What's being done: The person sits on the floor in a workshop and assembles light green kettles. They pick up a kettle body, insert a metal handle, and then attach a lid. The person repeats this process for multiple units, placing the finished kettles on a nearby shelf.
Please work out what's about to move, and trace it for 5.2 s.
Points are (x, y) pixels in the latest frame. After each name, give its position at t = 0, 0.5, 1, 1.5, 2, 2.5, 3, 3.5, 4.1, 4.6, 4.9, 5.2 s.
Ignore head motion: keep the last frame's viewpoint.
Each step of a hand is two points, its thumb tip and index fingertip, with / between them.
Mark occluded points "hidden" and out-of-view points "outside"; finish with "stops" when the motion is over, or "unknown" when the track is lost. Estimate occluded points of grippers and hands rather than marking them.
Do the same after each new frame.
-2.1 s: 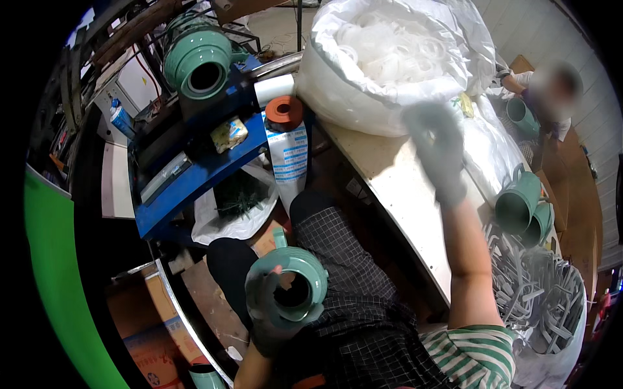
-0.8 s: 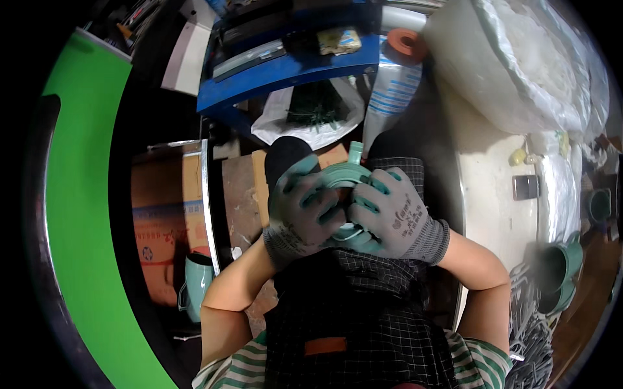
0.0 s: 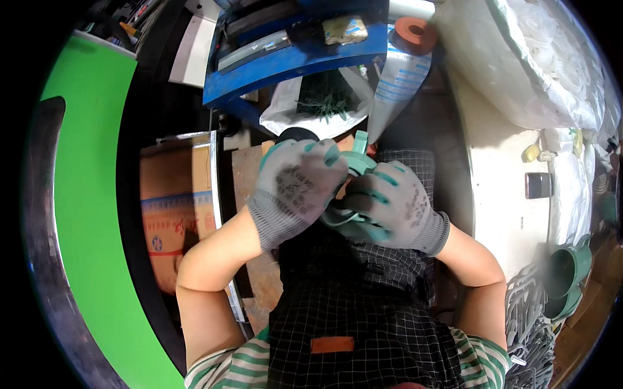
light green kettle body: (350, 190) (346, 196) (346, 196) (346, 196) (360, 193) (355, 201) (415, 191) (466, 139) outside outside stops
light green kettle body: outside outside outside outside outside outside outside (259, 63) (313, 206) (337, 214) (342, 212) (360, 214)
small blue and white sticker: hidden hidden hidden (329, 141) (319, 160) (323, 161) hidden hidden hidden hidden hidden hidden
left hand: (328, 177)/(333, 165) (403, 79)/(402, 65) (409, 71)/(406, 61) (325, 144)/(324, 142) (300, 170)/(305, 165) (309, 176)/(295, 175) (366, 104)/(346, 61) (271, 186)/(243, 178) (316, 236)/(306, 233) (319, 241)/(309, 241) (312, 239)/(299, 241) (335, 240)/(323, 238)
right hand: (353, 225)/(346, 202) (415, 78)/(414, 70) (413, 74)/(412, 69) (446, 183)/(428, 180) (402, 291)/(437, 220) (393, 290)/(435, 227) (456, 279)/(459, 227) (484, 235)/(493, 189) outside (360, 3)/(346, 13) (499, 205)/(506, 208) (520, 269)/(525, 275)

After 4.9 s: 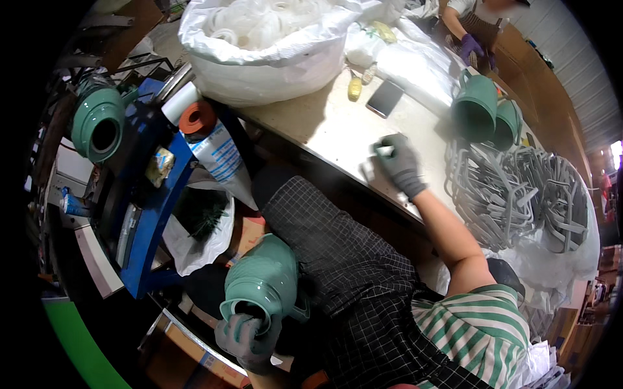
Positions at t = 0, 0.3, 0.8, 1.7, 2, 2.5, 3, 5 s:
light green kettle body: (261, 284) (271, 274) (269, 274) (254, 284) (251, 293) (287, 290) (269, 311) (479, 114)
grey U-shaped handle: hidden (467, 137) (407, 118) (274, 153) (113, 241) (185, 225) (193, 251) hidden
left hand: (270, 316)/(258, 326) (282, 302)/(270, 310) (280, 309)/(257, 302) (242, 263)/(226, 245) (172, 277)/(164, 275) (232, 265)/(231, 250) (226, 310)/(222, 287) outside
right hand: (373, 150)/(381, 145) (447, 161)/(457, 158) (420, 131)/(427, 137) (271, 269)/(241, 226) (292, 308)/(250, 291) (316, 312)/(277, 258) (256, 242)/(247, 241) (284, 175)/(272, 174)

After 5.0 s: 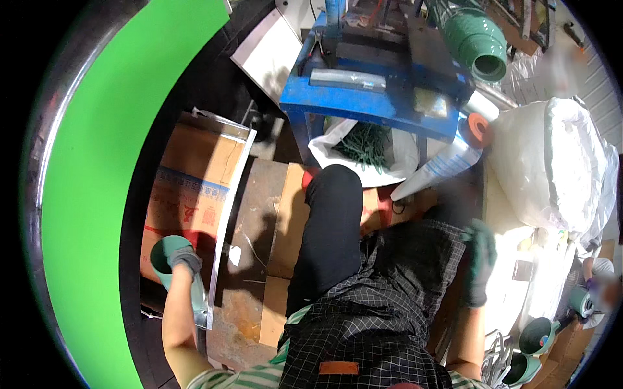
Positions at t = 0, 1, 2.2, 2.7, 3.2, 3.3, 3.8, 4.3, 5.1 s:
light green kettle body: (177, 270) (402, 261) (431, 257) (428, 257) (417, 251) (417, 247) (414, 241) stops
translucent white sealing ring: hidden hidden hidden (577, 171) (422, 257) (423, 255) (417, 248) (419, 247) (422, 246)
left hand: (196, 257)/(191, 258) (392, 293)/(405, 273) (414, 292)/(422, 244) (418, 282)/(431, 239) (400, 273)/(405, 260) (398, 273)/(405, 256) (402, 268)/(414, 228) (408, 220)/(409, 215) (445, 178)/(446, 164)
right hand: (479, 233)/(473, 222) (382, 266)/(403, 241) (517, 239)/(517, 234) (573, 161)/(576, 159) (426, 269)/(436, 243) (416, 286)/(423, 261) (403, 276)/(411, 253) (407, 269)/(406, 255) (456, 162)/(459, 154)

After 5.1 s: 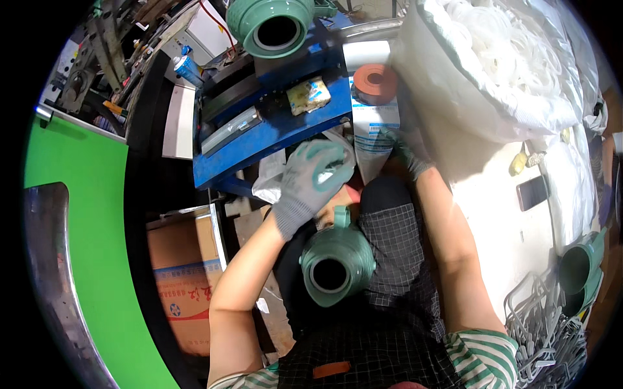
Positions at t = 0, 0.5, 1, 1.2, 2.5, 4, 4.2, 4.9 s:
light green kettle body: (271, 21) (271, 21) (271, 21) (271, 21) (271, 21) (217, 278) (266, 293) (326, 282)
light green kettle body: (337, 263) (337, 263) (337, 263) (337, 263) (336, 271) (397, 163) (290, 79) (257, 24)
left hand: (348, 172)/(340, 157) (366, 138)/(365, 131) (358, 155)/(353, 139) (367, 137)/(363, 126) (289, 237)/(296, 233) (231, 313)/(213, 320) (288, 302)/(264, 311) (317, 303)/(307, 305)
right hand: (383, 126)/(384, 115) (382, 141)/(379, 131) (395, 142)/(400, 125) (382, 135)/(382, 121) (399, 339)/(427, 266) (476, 242)/(458, 187) (398, 105)/(370, 87) (293, 82)/(285, 86)

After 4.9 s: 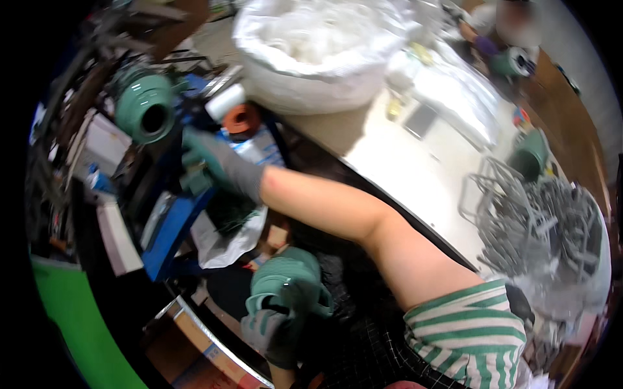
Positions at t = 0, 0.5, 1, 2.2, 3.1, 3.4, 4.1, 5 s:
light green kettle body: (287, 287) (306, 277) (330, 285) (276, 319) (278, 299) (361, 209) hidden hidden
light green kettle body: outside outside outside outside outside outside outside (224, 366)
grey U-shaped handle: (469, 190) (484, 184) (270, 181) (193, 286) (293, 267) (385, 171) hidden hidden
left hand: (295, 312)/(287, 317) (306, 309)/(297, 309) (267, 271)/(247, 251) (248, 306)/(266, 300) (302, 348)/(285, 318) (195, 335)/(185, 279) (247, 315)/(229, 319) (244, 382)/(244, 363)
right hand: (185, 143)/(181, 150) (463, 215)/(472, 218) (317, 244)/(298, 233) (329, 322)/(291, 282) (313, 217)/(317, 194) (432, 174)/(410, 159) (422, 144)/(416, 133) (279, 248)/(262, 217)

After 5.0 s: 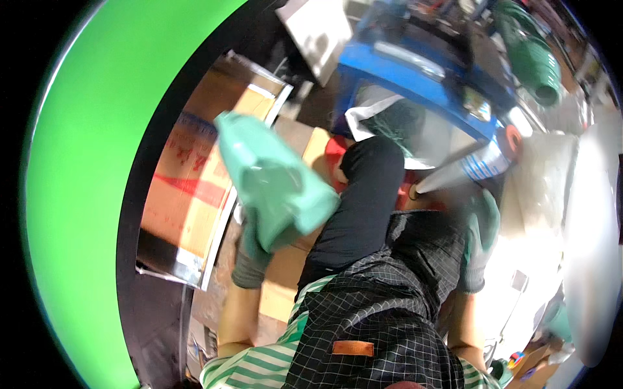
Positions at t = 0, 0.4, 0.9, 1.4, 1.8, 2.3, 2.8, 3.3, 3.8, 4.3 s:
light green kettle body: (273, 180) (500, 221) (478, 242) (471, 232) (513, 190) (499, 241) (497, 243) (500, 243) (509, 235) (475, 220)
translucent white sealing ring: hidden hidden hidden hidden hidden hidden hidden (568, 219) (529, 220) (445, 219)
left hand: (249, 208)/(267, 196) (407, 221)/(410, 200) (439, 273)/(463, 232) (416, 254)/(433, 238) (458, 204)/(484, 159) (446, 254)/(464, 211) (443, 253)/(468, 222) (444, 251)/(470, 224) (456, 235)/(476, 208) (437, 235)/(441, 213)
right hand: (471, 216)/(486, 192) (556, 246)/(553, 218) (429, 259)/(481, 214) (422, 239)/(456, 209) (447, 193)/(480, 160) (556, 230)/(559, 228) (572, 218)/(574, 215) (575, 211)/(577, 212) (558, 201)/(557, 200) (448, 248)/(460, 223)

